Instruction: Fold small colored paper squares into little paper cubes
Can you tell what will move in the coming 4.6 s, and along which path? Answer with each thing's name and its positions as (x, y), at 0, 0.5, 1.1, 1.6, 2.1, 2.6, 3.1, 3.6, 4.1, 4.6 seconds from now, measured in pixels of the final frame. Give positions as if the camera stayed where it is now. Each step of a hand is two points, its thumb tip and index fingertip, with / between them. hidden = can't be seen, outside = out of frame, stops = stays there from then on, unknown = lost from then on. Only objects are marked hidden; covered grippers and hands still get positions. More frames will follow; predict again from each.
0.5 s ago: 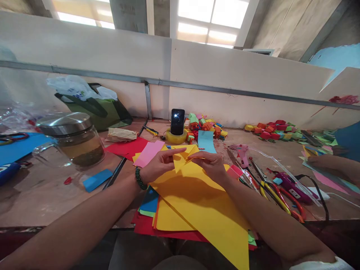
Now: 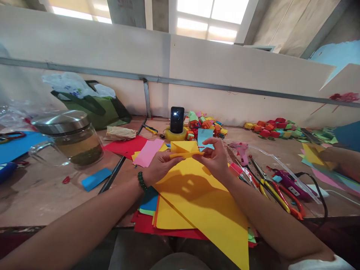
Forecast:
small folded yellow paper: (184, 149) (188, 156) (185, 152) stops
left hand: (186, 159)/(188, 160) (187, 159)/(188, 156) (184, 155)/(173, 135) (185, 154)/(182, 154) (185, 156)/(182, 155) (185, 156)/(181, 155) (182, 153)/(180, 154) stops
right hand: (192, 157)/(200, 140) (190, 162)/(186, 162) (191, 154)/(193, 143) (188, 156)/(189, 152) (187, 158)/(190, 152) (190, 155)/(189, 151) (191, 154)/(188, 155) (190, 153)/(187, 153) (191, 154)/(188, 154) (190, 156)/(184, 153)

